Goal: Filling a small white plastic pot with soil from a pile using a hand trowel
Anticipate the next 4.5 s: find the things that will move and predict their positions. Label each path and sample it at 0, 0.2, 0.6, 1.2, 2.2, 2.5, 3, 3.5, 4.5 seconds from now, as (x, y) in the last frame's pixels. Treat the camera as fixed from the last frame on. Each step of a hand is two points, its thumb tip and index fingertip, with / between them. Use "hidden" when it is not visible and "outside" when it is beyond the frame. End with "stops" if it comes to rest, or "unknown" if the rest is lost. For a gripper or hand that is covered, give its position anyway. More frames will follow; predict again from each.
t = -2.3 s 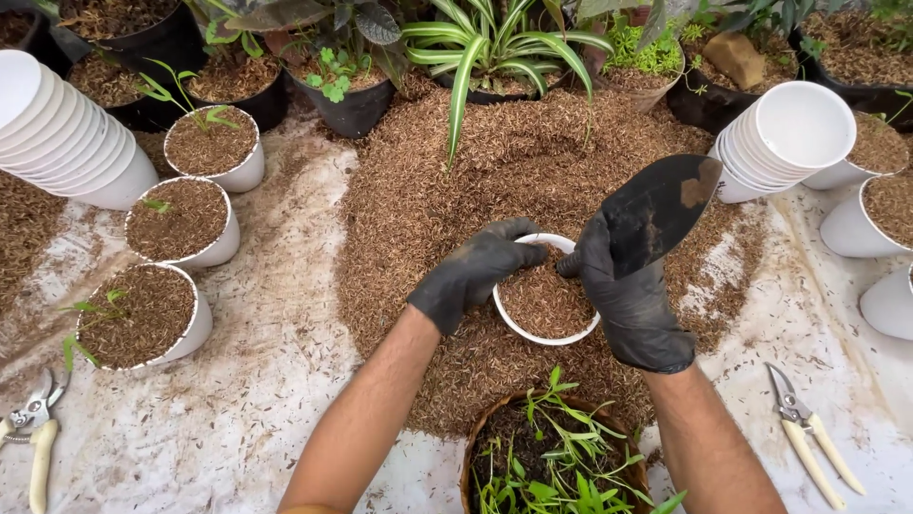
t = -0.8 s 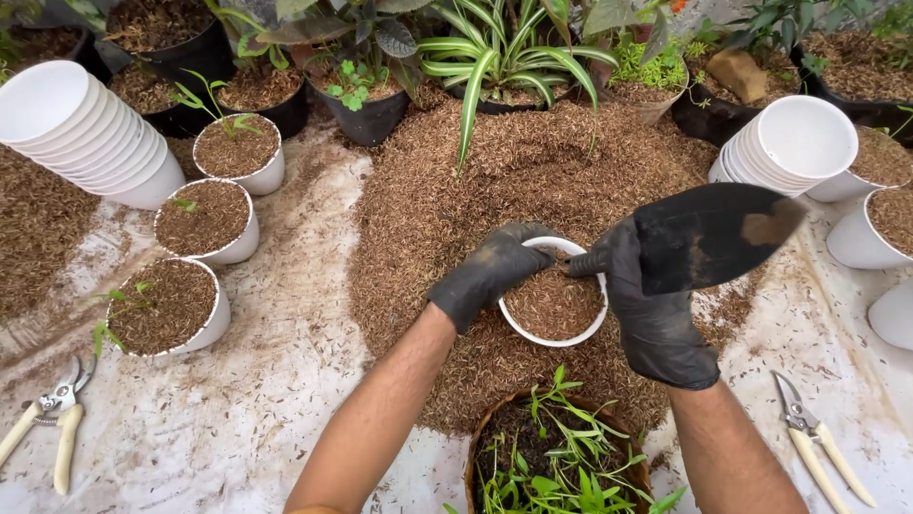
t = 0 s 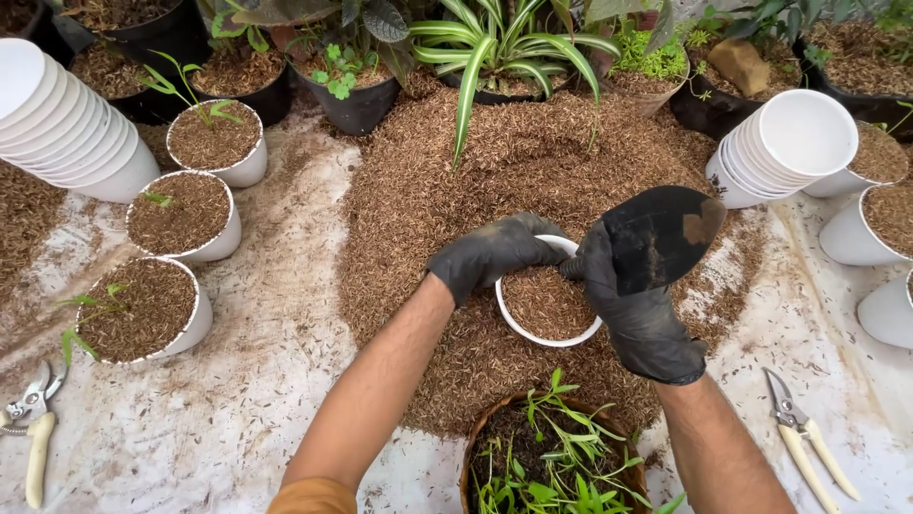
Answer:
black hand trowel: (642, 250) (665, 242) (667, 247) (653, 244) (651, 251) (716, 240) (646, 236) (720, 234) (704, 239)
left hand: (564, 262)/(572, 252) (558, 259)/(565, 250) (540, 255)/(546, 249) (558, 258)/(569, 247) (561, 258)/(572, 249) (541, 256)/(551, 243) (560, 255)/(562, 246) (541, 255)/(553, 247) (547, 258)/(556, 248)
right hand: (591, 209)/(579, 217) (612, 218)/(598, 234) (612, 227)/(601, 239) (597, 233)/(584, 232) (631, 235)/(619, 235) (640, 225)/(632, 221) (593, 226)/(593, 221) (655, 204)/(631, 222) (639, 217)/(628, 228)

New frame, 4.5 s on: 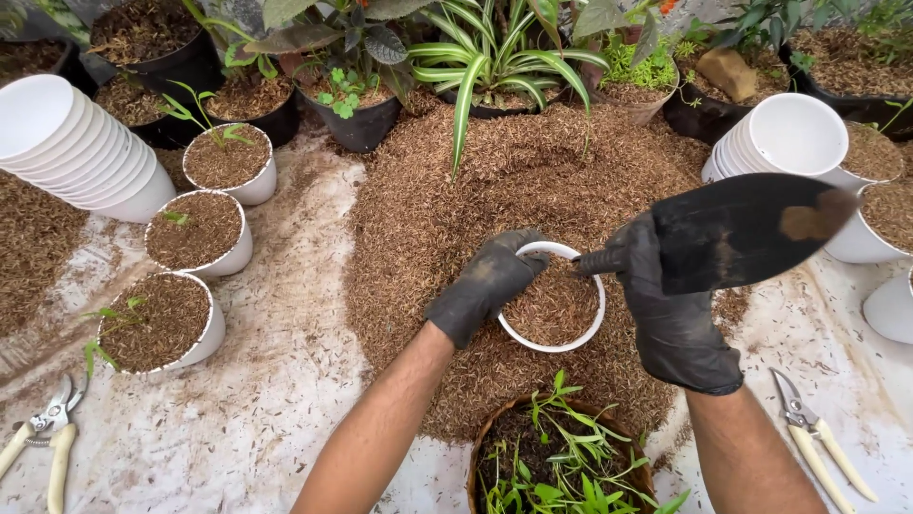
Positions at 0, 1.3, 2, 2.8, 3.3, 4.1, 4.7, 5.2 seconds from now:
black hand trowel: (696, 243) (665, 245) (672, 241) (644, 256) (678, 240) (680, 245) (649, 264) (698, 240)
left hand: (545, 266)/(554, 256) (547, 255)/(550, 242) (553, 259)/(565, 255) (577, 252)/(585, 248) (547, 251)/(559, 243) (561, 249)/(569, 252) (568, 261)/(571, 253) (558, 251)/(560, 241)
right hand: (633, 224)/(622, 234) (594, 225)/(591, 228) (619, 229)/(608, 231) (624, 261)/(623, 257) (603, 240)/(611, 229) (633, 218)/(620, 226) (608, 255)/(602, 260) (634, 227)/(618, 232)

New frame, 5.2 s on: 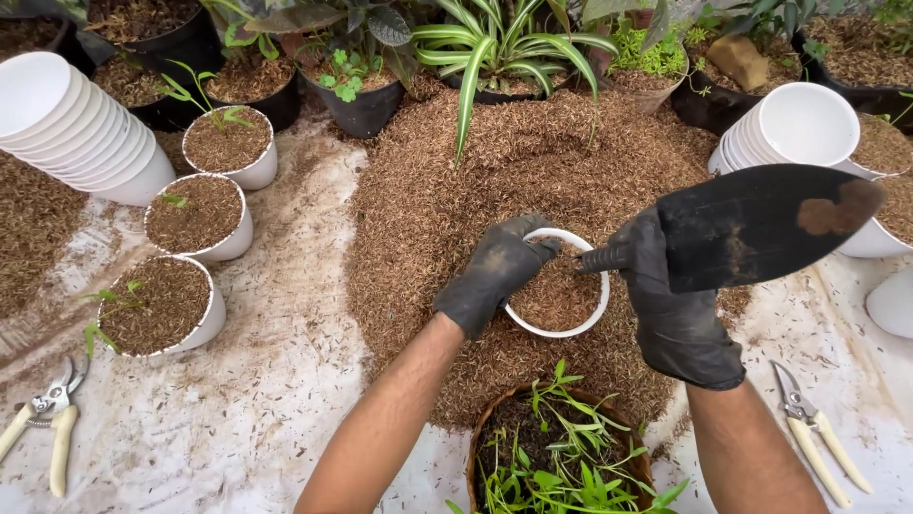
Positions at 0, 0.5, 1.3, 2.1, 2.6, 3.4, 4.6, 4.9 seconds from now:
black hand trowel: (703, 238) (637, 255) (654, 277) (693, 264) (658, 260) (654, 271) (671, 257) (698, 274)
right hand: (638, 225)/(621, 229) (628, 223)/(612, 235) (621, 259)/(597, 275) (636, 223)/(615, 231) (621, 232)/(602, 249) (625, 235)/(605, 250) (619, 242)/(601, 257) (629, 247)/(609, 269)

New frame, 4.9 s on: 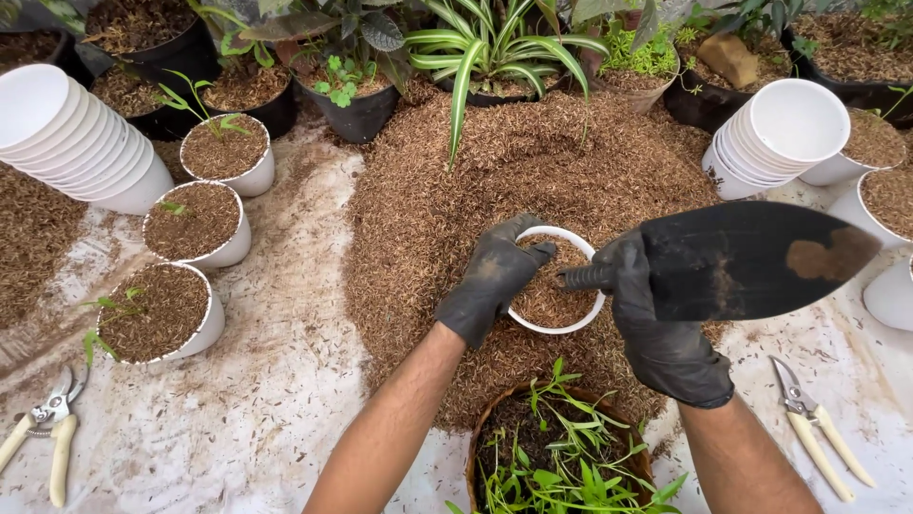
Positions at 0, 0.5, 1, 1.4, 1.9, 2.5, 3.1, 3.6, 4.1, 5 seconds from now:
black hand trowel: (690, 267) (647, 262) (645, 265) (638, 247) (675, 241) (685, 232) (715, 226) (731, 351) (697, 312) (692, 294)
left hand: (553, 249)/(550, 235) (565, 248)/(566, 237) (549, 245)/(549, 233) (551, 242)/(559, 234) (541, 244)/(546, 237) (522, 243)/(537, 219) (526, 246)/(538, 221) (521, 239)/(533, 226) (523, 235)/(525, 216) (535, 247)/(525, 212)
right hand: (622, 241)/(603, 264) (601, 230)/(581, 251) (606, 228)/(585, 246) (603, 221)/(582, 237) (614, 215)/(591, 226) (637, 207)/(615, 229) (682, 242)/(687, 238) (723, 347)/(715, 340) (681, 288)/(673, 305) (557, 260)/(563, 230)

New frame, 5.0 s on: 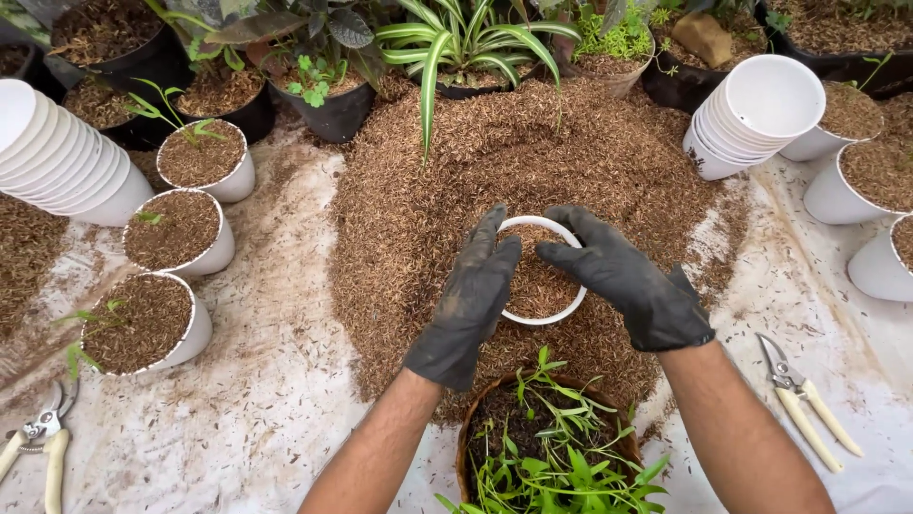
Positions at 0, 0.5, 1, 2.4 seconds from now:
left hand: (513, 241)/(503, 207) (517, 254)/(506, 194) (518, 259)/(502, 196) (522, 268)/(517, 222)
right hand: (535, 254)/(542, 222) (509, 276)/(533, 236) (517, 268)/(532, 240) (517, 271)/(533, 240)

